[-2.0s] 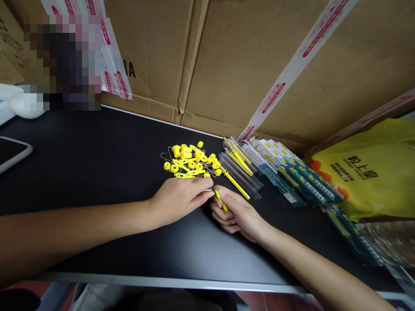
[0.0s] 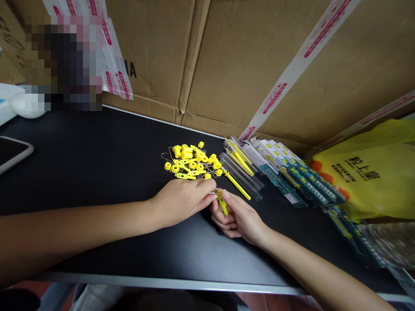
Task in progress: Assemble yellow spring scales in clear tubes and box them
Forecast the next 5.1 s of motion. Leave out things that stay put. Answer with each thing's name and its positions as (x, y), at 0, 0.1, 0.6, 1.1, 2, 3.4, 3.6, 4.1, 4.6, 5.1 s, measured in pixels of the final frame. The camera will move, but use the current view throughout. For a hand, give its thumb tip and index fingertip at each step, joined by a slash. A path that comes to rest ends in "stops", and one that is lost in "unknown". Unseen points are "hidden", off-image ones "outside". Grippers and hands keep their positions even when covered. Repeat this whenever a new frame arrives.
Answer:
flat yellow threaded adjuster piece: (222, 203) (222, 203) (223, 206) (222, 205) (218, 198) (216, 196) (218, 195) (220, 187) (210, 177) (212, 178)
yellow scale rod with spring and hook: (213, 194) hidden hidden hidden (172, 229) (185, 208) (187, 204) (182, 204) stops
left hand: (213, 195)/(206, 197) (215, 196)/(206, 198) (213, 195)/(206, 198) (213, 194)/(207, 199) (217, 195)/(210, 202) (213, 191)/(207, 203) stops
right hand: (221, 189)/(217, 209) (220, 190)/(218, 208) (219, 192)/(219, 210) (217, 192)/(220, 211) (214, 203)/(210, 213) (216, 198)/(221, 207) (220, 196)/(222, 201) (229, 187)/(218, 180) (237, 177)/(241, 178) (241, 174)/(250, 174)

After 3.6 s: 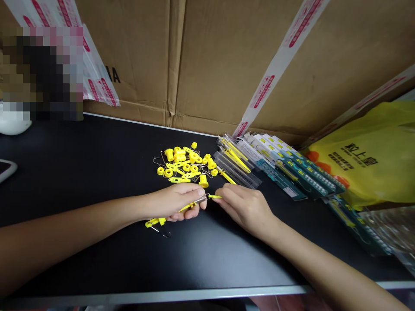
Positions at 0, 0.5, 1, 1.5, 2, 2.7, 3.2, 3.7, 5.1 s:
flat yellow threaded adjuster piece: (215, 197) (215, 189) (204, 180) (207, 181) (212, 188) (217, 183) (233, 175) (234, 176) (262, 190)
yellow scale rod with spring and hook: (182, 210) (176, 210) (173, 210) (173, 211) (156, 222) (177, 207) (193, 198) (195, 196) (205, 200)
clear plastic tube: hidden hidden (228, 168) (234, 165) (251, 162) (232, 175) (246, 168) (243, 172) (255, 191)
left hand: (210, 189)/(203, 206) (210, 193)/(204, 203) (206, 193)/(197, 200) (208, 192)/(200, 200) (209, 197)/(195, 205) (198, 199)/(208, 185) (209, 197)/(201, 203) (205, 191)/(197, 203) (209, 186)/(207, 193)
right hand: (216, 198)/(219, 203) (225, 188)/(213, 181) (233, 176)/(238, 177) (237, 173)/(246, 171) (254, 159)/(255, 158) (232, 177)/(234, 171) (248, 169)/(247, 168) (241, 177)/(239, 171) (228, 196)/(222, 193)

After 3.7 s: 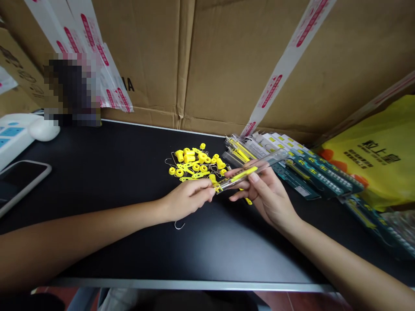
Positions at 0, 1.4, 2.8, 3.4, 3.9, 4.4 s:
flat yellow threaded adjuster piece: (243, 175) (271, 187) (293, 160) (294, 166) (300, 174) (284, 169)
yellow scale rod with spring and hook: (205, 194) (215, 198) (241, 185) (241, 188) (243, 191) (242, 186)
clear plastic tube: (252, 170) (263, 189) (266, 174) (264, 179) (266, 184) (259, 180)
left hand: (215, 189)/(207, 201) (219, 184)/(217, 191) (225, 197)/(214, 203) (227, 199)/(215, 210) (225, 202)/(214, 213) (224, 208)/(223, 215)
right hand: (250, 175)/(248, 170) (237, 194)/(231, 190) (245, 181)/(238, 180) (238, 192)/(232, 186) (233, 198)/(231, 190) (237, 193)/(231, 186)

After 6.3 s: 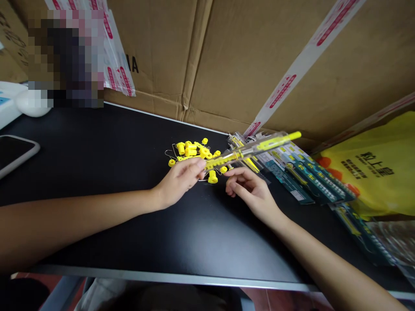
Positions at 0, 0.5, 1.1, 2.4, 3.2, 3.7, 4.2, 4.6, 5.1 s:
flat yellow threaded adjuster piece: (278, 141) (266, 153) (269, 165) (267, 167) (268, 166) (269, 167) (255, 162) (251, 160) (249, 163)
yellow scale rod with spring and hook: (222, 160) (213, 161) (216, 166) (216, 168) (216, 167) (216, 168) (206, 162) stops
clear plastic tube: (247, 151) (233, 158) (235, 165) (235, 167) (235, 166) (235, 167) (224, 162) stops
left hand: (207, 159)/(201, 178) (206, 154)/(195, 174) (210, 159)/(196, 178) (211, 160)/(196, 178) (210, 160)/(196, 178) (210, 160)/(196, 178) (203, 154)/(192, 171) (200, 152)/(196, 169) (202, 154)/(196, 172)
right hand: (231, 182)/(227, 177) (228, 178)/(223, 167) (224, 174)/(223, 177) (229, 175)/(231, 174) (223, 175)/(220, 173) (222, 174)/(222, 174) (266, 160)/(265, 157) (269, 158)/(269, 158) (262, 165)/(266, 162)

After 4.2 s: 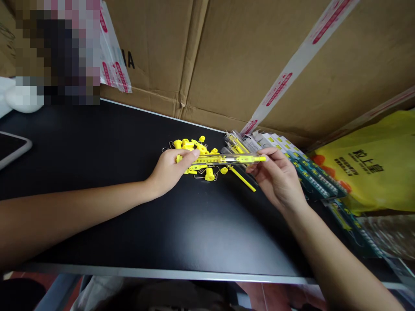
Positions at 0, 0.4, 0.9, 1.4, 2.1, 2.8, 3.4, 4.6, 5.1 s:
flat yellow threaded adjuster piece: (250, 159) (247, 157) (245, 160) (247, 158) (233, 163) (234, 166) (233, 161) stops
yellow scale rod with spring and hook: (202, 160) (202, 157) (202, 160) (206, 163) (195, 164) (193, 165) (193, 163) stops
clear plastic tube: (220, 159) (219, 157) (219, 160) (221, 162) (207, 164) (207, 165) (206, 161) stops
yellow tube end cap: (209, 175) (209, 175) (209, 175) (209, 175) (209, 175) (209, 175) (228, 170) (254, 162) (255, 160)
left hand: (199, 151)/(188, 168) (197, 150)/(193, 166) (199, 151)/(192, 169) (203, 160)/(196, 173) (203, 172)/(202, 163) (203, 173)/(204, 162) (203, 170)/(201, 158) stops
right hand: (261, 157)/(261, 155) (265, 156)/(264, 155) (257, 162)/(261, 160) (258, 160)/(257, 156) (244, 168)/(244, 159) (212, 187)/(206, 175) (227, 175)/(231, 172) (255, 162)/(255, 159) (255, 162)/(254, 158)

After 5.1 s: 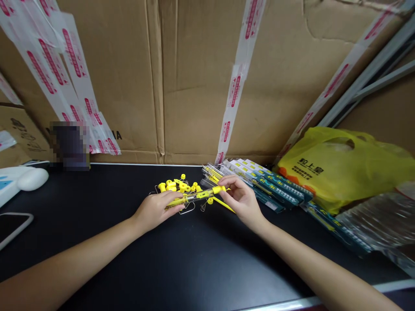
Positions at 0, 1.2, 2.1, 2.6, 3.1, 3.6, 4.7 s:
yellow tube end cap: (219, 189) (214, 199) (210, 195) (209, 196) (209, 194) (210, 196) (208, 193)
small round yellow nut: (210, 200) (210, 200) (210, 200) (210, 200) (210, 200) (211, 202) (218, 190)
right hand: (220, 190)/(220, 187) (215, 193)/(214, 194) (217, 193)/(217, 194) (216, 195)/(217, 196) (216, 200)/(214, 199) (213, 202)/(213, 203) (217, 191)/(217, 190)

